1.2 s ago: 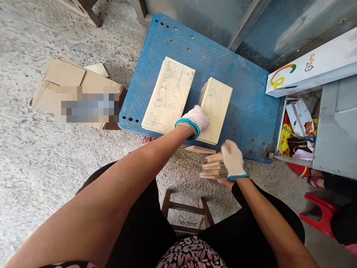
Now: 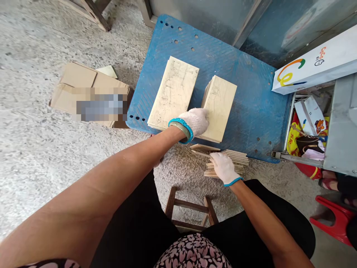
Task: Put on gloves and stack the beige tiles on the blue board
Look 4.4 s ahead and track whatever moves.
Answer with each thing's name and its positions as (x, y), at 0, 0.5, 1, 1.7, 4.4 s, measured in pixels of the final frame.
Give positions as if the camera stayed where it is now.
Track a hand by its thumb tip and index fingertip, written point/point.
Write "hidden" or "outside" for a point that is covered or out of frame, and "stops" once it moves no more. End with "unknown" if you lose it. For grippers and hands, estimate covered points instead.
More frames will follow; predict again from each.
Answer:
beige rectangular tile: (205, 153) (226, 155) (228, 113) (218, 108) (217, 107)
beige rectangular tile: (205, 147) (205, 147) (205, 147) (205, 147) (227, 144)
left hand: (205, 124)/(206, 120) (205, 146)/(206, 141) (220, 116)/(222, 117) (210, 112)/(207, 112) (204, 156)/(205, 158)
right hand: (212, 159)/(210, 158) (252, 143)/(247, 142) (239, 112)/(237, 105) (228, 111)/(228, 102) (259, 135)/(254, 136)

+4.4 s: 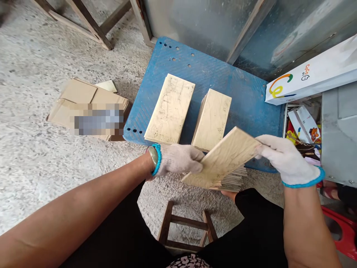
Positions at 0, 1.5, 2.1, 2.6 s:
beige rectangular tile: (223, 158) (214, 120) stops
left hand: (201, 171)/(203, 173) (207, 118)/(199, 119) (204, 132)/(199, 131) unknown
right hand: (254, 148)/(250, 149) (223, 126)/(221, 122) (223, 126)/(221, 118) (224, 125)/(220, 119)

